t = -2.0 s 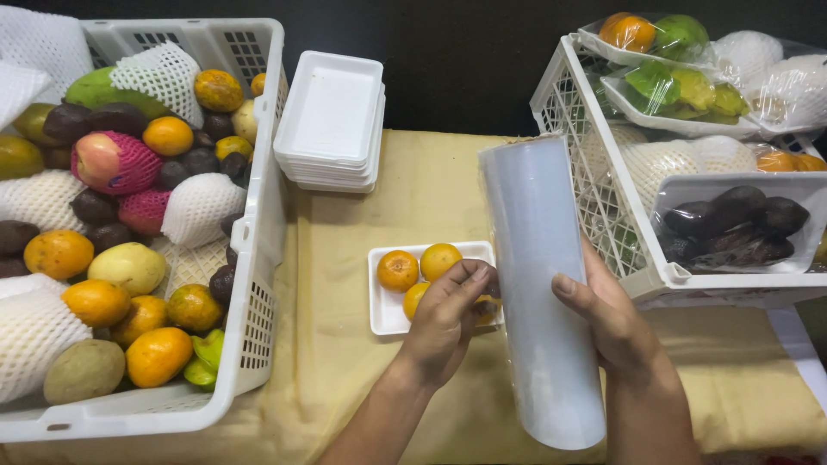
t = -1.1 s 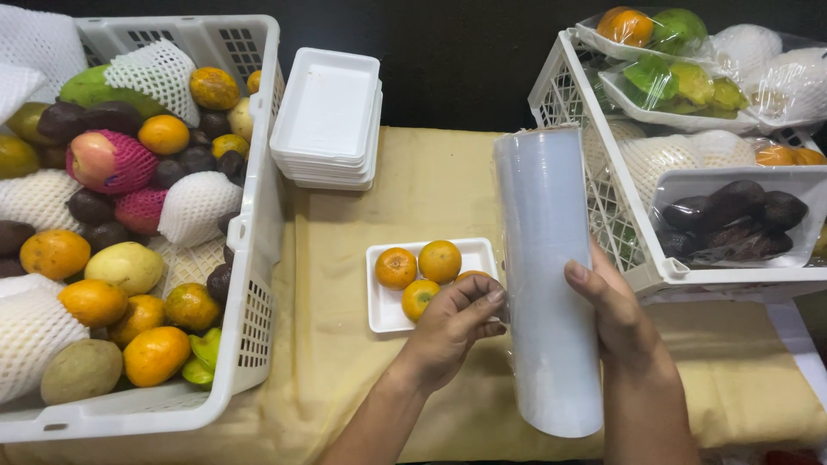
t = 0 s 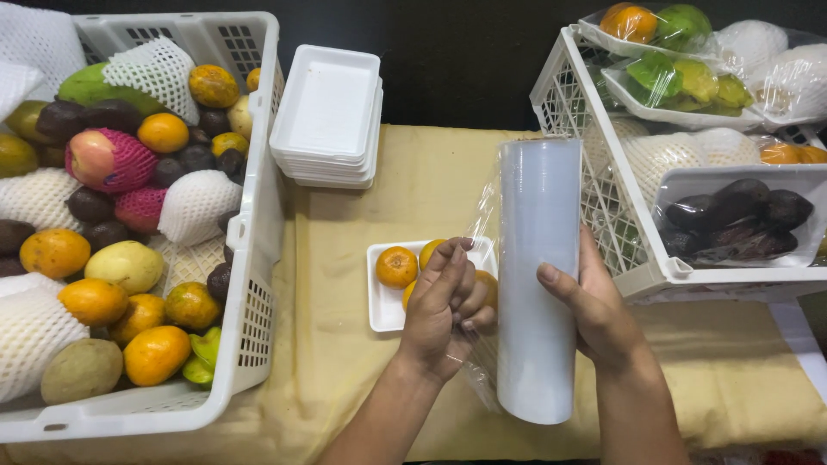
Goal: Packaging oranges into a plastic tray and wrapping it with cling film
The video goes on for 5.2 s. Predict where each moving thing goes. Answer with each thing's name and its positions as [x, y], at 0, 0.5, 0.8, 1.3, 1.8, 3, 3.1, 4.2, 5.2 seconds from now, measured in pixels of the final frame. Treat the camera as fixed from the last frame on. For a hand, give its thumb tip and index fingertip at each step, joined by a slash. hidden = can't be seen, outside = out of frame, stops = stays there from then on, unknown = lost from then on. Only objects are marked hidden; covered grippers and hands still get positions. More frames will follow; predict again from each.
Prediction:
roll of cling film: [538, 280] [535, 286] [536, 289] [549, 306] [561, 301] [566, 283] stops
left hand: [459, 247]/[469, 244] [431, 232]/[435, 228] [410, 228]/[404, 214] [378, 227]/[364, 202] [322, 219]/[301, 206] [178, 217]/[131, 221] [164, 220]/[108, 227] [241, 209]/[227, 198] [372, 273]/[370, 271]
right hand: [539, 264]/[541, 214] [533, 263]/[534, 223] [536, 265]/[539, 232] [554, 272]/[529, 258] [564, 277]/[541, 254] [579, 265]/[538, 258] [572, 265]/[545, 260] [565, 258]/[560, 231] [550, 251]/[548, 247]

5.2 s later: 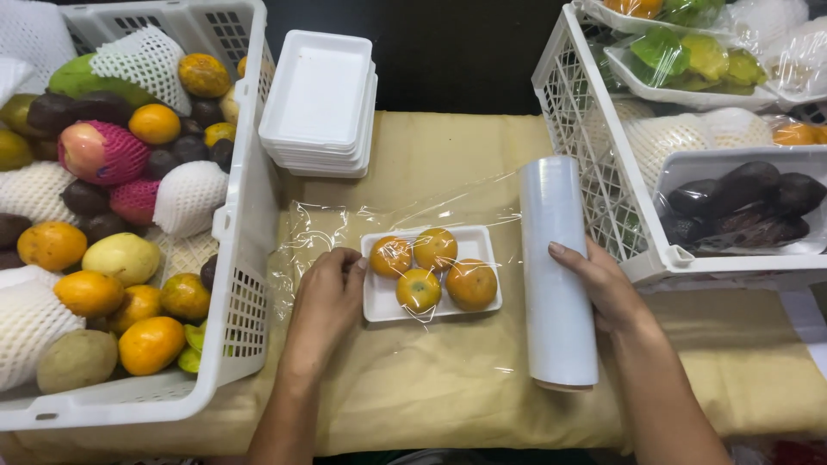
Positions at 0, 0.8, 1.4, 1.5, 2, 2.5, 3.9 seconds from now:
roll of cling film: [557, 273] [536, 283] [544, 288] [550, 284] [556, 256] [564, 260] [501, 284]
white tray of four oranges: [429, 273] [430, 273] [429, 271] [432, 267] [431, 244] [435, 250] [442, 250]
left hand: [361, 263]/[361, 260] [366, 267]/[370, 266] [364, 260]/[359, 250] [366, 256]/[358, 244] [359, 214]/[357, 216] [371, 226]/[380, 225] [364, 248]/[398, 215]
right hand: [543, 239]/[542, 235] [527, 258]/[518, 246] [539, 262]/[526, 247] [544, 256]/[532, 240] [563, 226]/[531, 232] [572, 227]/[535, 238] [570, 230]/[525, 230]

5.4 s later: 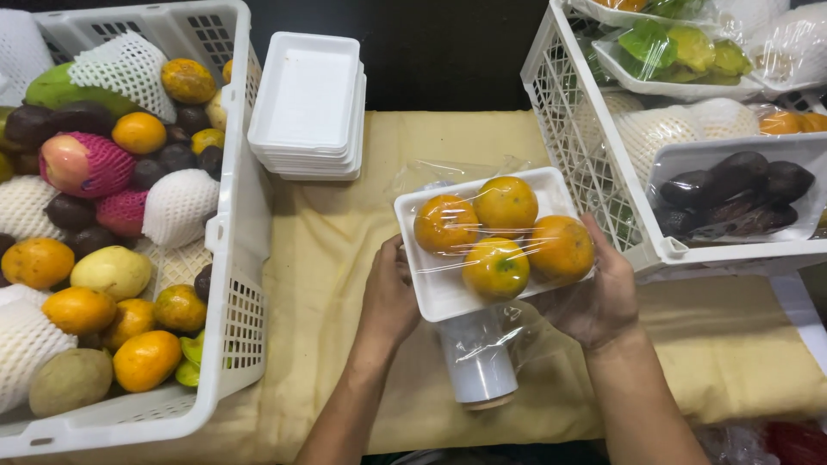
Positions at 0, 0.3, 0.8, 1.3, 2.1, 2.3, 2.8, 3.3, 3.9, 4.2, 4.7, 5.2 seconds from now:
roll of cling film: [463, 300] [462, 300] [425, 281] [366, 289] [368, 296] [370, 299] [366, 299] [365, 304] [366, 316] [350, 310] [351, 324] [332, 360]
white tray of four oranges: [495, 243] [494, 244] [516, 236] [531, 242] [492, 267] [477, 267] [477, 267] [477, 267] [477, 267] [477, 267] [477, 267] [472, 282]
left hand: [438, 270]/[411, 235] [459, 272]/[420, 233] [416, 252]/[425, 238] [358, 249]/[386, 247] [370, 250]/[375, 239] [374, 254]/[372, 234] [373, 235]/[370, 206] [372, 210]/[372, 185] [360, 237]/[396, 190] [346, 223]/[366, 179] [338, 256]/[351, 186] [302, 360]/[298, 214]
right hand: [593, 210]/[519, 230] [589, 215]/[518, 224] [629, 206]/[558, 207] [629, 223]/[562, 233] [563, 269]/[550, 256] [549, 265]/[555, 239] [406, 209]/[398, 201] [405, 211]/[404, 213] [423, 195]/[421, 199] [413, 210]/[393, 207] [415, 243]/[410, 240] [413, 238]/[411, 236]

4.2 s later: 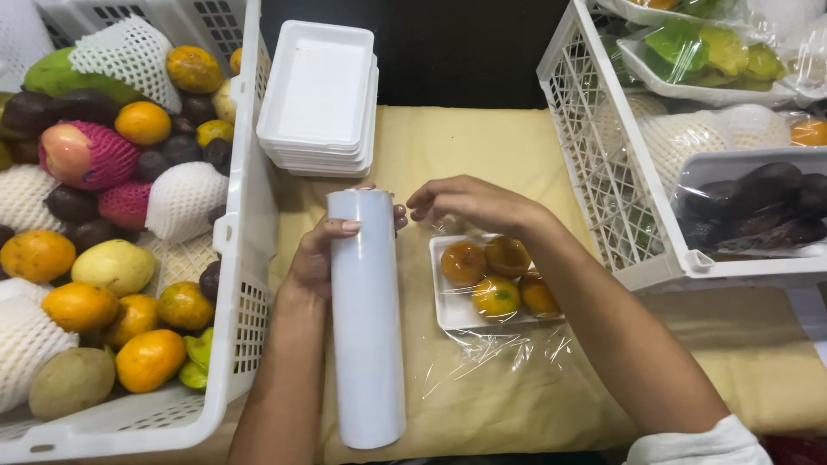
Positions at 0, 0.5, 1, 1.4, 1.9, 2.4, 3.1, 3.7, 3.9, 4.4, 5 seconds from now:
roll of cling film: [366, 316] [368, 333] [355, 382] [363, 354] [359, 372] [338, 417] [421, 346] [482, 294] [577, 255] [597, 267] [591, 274]
left hand: [365, 228]/[384, 180] [357, 264]/[369, 187] [328, 386]/[319, 221] [337, 308]/[318, 201] [323, 352]/[299, 224] [276, 398]/[245, 261] outside/[136, 293] [418, 199]/[404, 113] [441, 227]/[421, 196] [428, 293]/[426, 290] [444, 302]/[432, 291]
right hand: [432, 213]/[410, 209] [430, 245]/[425, 242] [429, 241]/[427, 238] [438, 340]/[416, 295] [438, 332]/[418, 300] [430, 324]/[419, 299] [430, 333]/[426, 300] [582, 410]/[499, 307] [639, 347]/[588, 288] [634, 328]/[597, 283] [634, 328]/[590, 287]

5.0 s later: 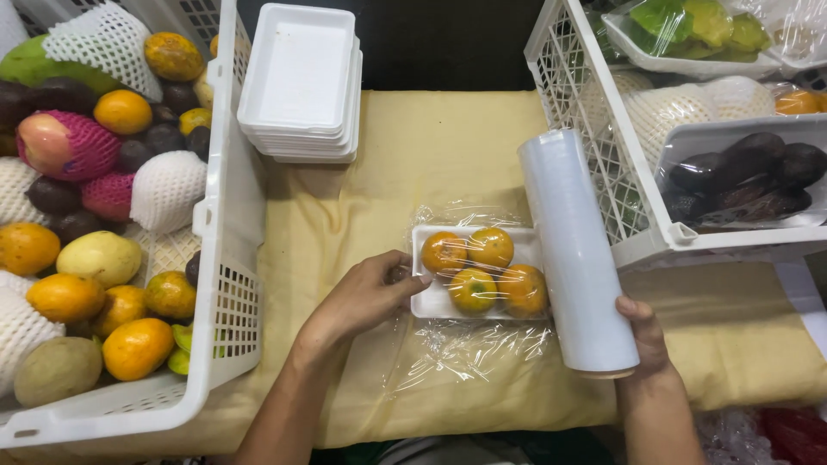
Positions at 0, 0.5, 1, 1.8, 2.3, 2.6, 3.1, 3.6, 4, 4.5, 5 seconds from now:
roll of cling film: [578, 253] [607, 251] [578, 252] [568, 263] [547, 211] [547, 212] [557, 228] [555, 218] [573, 210] stops
white tray of four oranges: [479, 273] [495, 268] [480, 268] [465, 272] [425, 254] [414, 245] [406, 253] [412, 267] [424, 285] [447, 161] [435, 188]
left hand: [430, 283]/[419, 274] [445, 284]/[432, 267] [453, 273]/[437, 259] [438, 249]/[436, 229] [392, 248]/[396, 229] [375, 239]/[385, 224] [363, 241]/[379, 227] [366, 251]/[383, 236] [354, 250]/[389, 240] [270, 213]/[380, 154] [419, 241]/[407, 199]
right hand: [621, 304]/[577, 266] [653, 309]/[601, 279] [620, 296]/[573, 279] [608, 309]/[568, 287] [584, 265]/[533, 238] [578, 254]/[531, 224] [555, 261]/[558, 246] [548, 261]/[590, 217] [497, 276]/[485, 279] [513, 216]/[497, 178] [462, 247]/[463, 200]

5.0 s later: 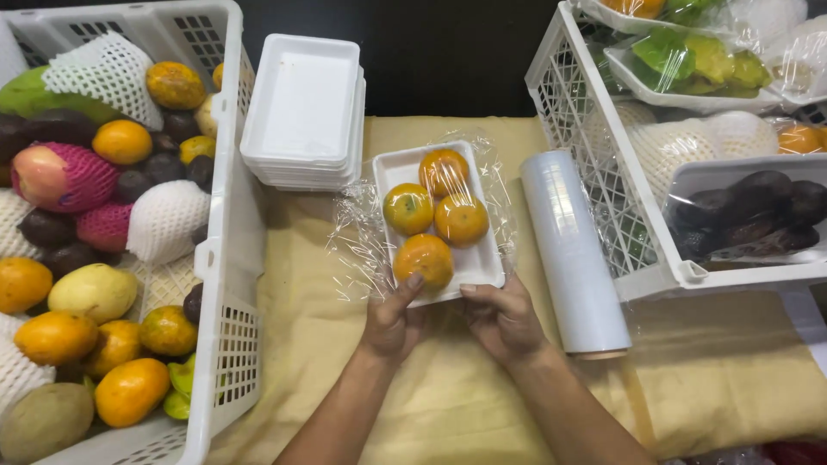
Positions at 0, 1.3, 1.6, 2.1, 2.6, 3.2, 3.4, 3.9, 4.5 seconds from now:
white tray of four oranges: [438, 223] [445, 233] [451, 237] [447, 238] [451, 242] [443, 235] [440, 234] [429, 231] [444, 239]
left hand: [423, 280]/[410, 234] [430, 287]/[415, 238] [433, 290]/[418, 234] [428, 291]/[415, 232] [426, 300]/[415, 235] [425, 294]/[411, 232] [420, 293]/[412, 237] [410, 286]/[403, 236] [416, 299]/[421, 255]
right hand: [467, 286]/[467, 237] [559, 251]/[554, 245] [543, 231]/[558, 211] [545, 209]/[550, 199] [549, 187]/[563, 176] [553, 189]/[560, 180] [522, 213]/[517, 209] [535, 220]/[524, 239] [517, 215]/[490, 239]

